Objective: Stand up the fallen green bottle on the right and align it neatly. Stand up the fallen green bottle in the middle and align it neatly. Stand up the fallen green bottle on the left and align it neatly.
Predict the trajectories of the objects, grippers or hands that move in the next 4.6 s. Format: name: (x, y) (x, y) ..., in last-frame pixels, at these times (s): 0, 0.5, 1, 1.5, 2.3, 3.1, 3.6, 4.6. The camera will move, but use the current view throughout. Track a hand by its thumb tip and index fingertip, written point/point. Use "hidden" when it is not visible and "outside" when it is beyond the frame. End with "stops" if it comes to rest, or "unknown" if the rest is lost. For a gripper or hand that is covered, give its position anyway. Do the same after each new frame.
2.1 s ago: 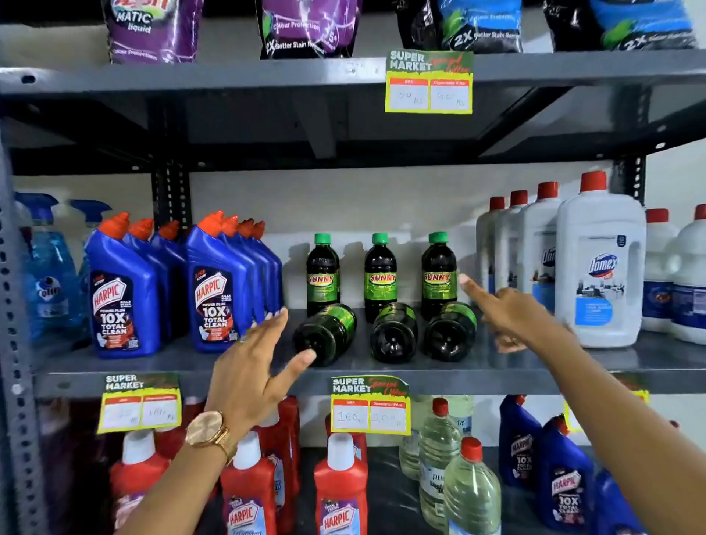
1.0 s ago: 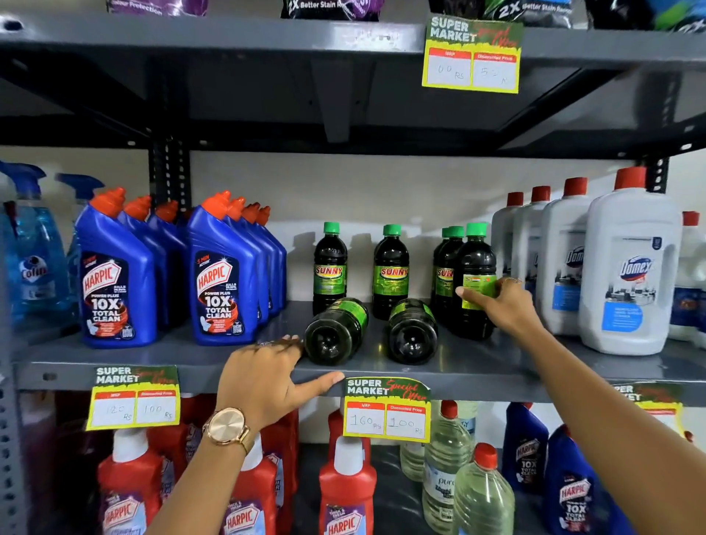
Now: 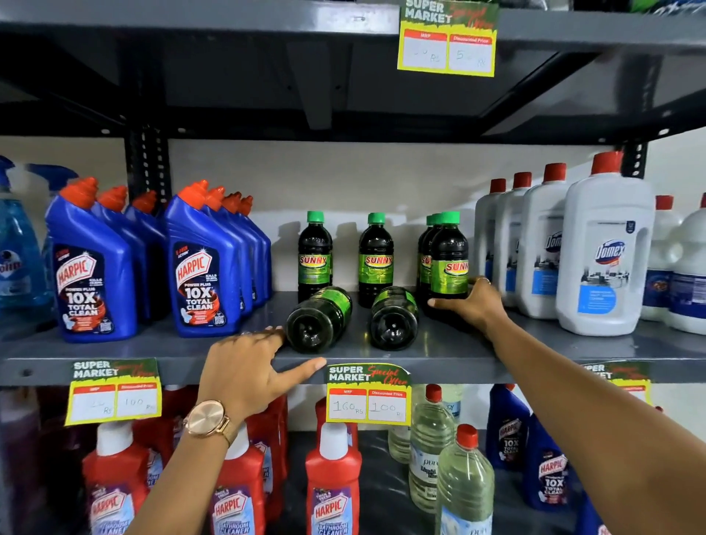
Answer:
dark Sunny bottle with green cap and label: (394, 317) (394, 317) (392, 321) (395, 279) (389, 268) (387, 270) (382, 269) (381, 269)
dark Sunny bottle with green cap and label: (319, 319) (319, 319) (319, 319) (319, 319) (319, 319) (319, 319) (319, 319) (330, 307)
right hand: (427, 305)/(454, 291) (424, 307)/(460, 287) (375, 277)/(407, 318) (382, 267)/(400, 287) (365, 294)/(388, 287) (365, 297)/(393, 287) (364, 306)/(399, 283) (318, 280)/(336, 301)

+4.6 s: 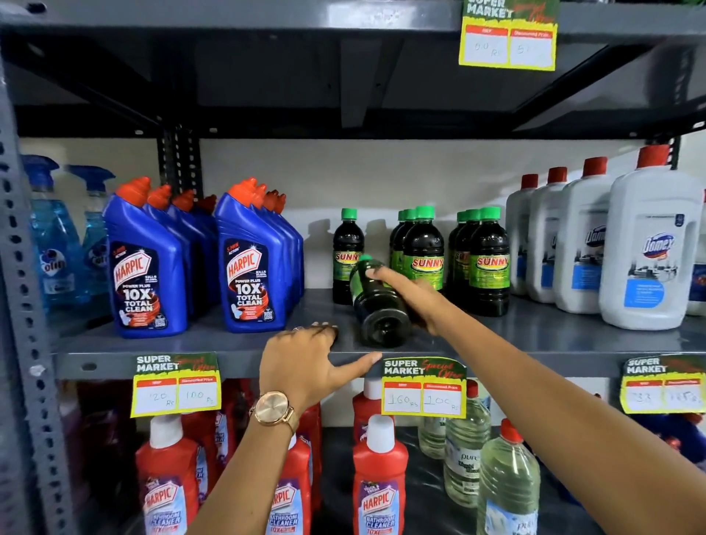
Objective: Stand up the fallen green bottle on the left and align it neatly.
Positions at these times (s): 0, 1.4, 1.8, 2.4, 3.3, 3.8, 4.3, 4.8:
dark Sunny bottle with green cap and label: (377, 302) (357, 263) (356, 263) (355, 263) (355, 263) (353, 263) (352, 263) (360, 263)
left hand: (378, 348)/(331, 344) (377, 348)/(334, 344) (377, 348)/(334, 342) (377, 346)/(333, 346) (380, 309)/(344, 295) (373, 308)/(339, 294) (372, 312)/(337, 296) (440, 319)/(439, 317)
right hand: (366, 275)/(379, 296) (329, 301)/(365, 278) (338, 310)/(365, 276) (340, 310)/(357, 296) (404, 307)/(429, 287) (403, 306)/(432, 285) (403, 305)/(433, 286) (475, 301)/(530, 283)

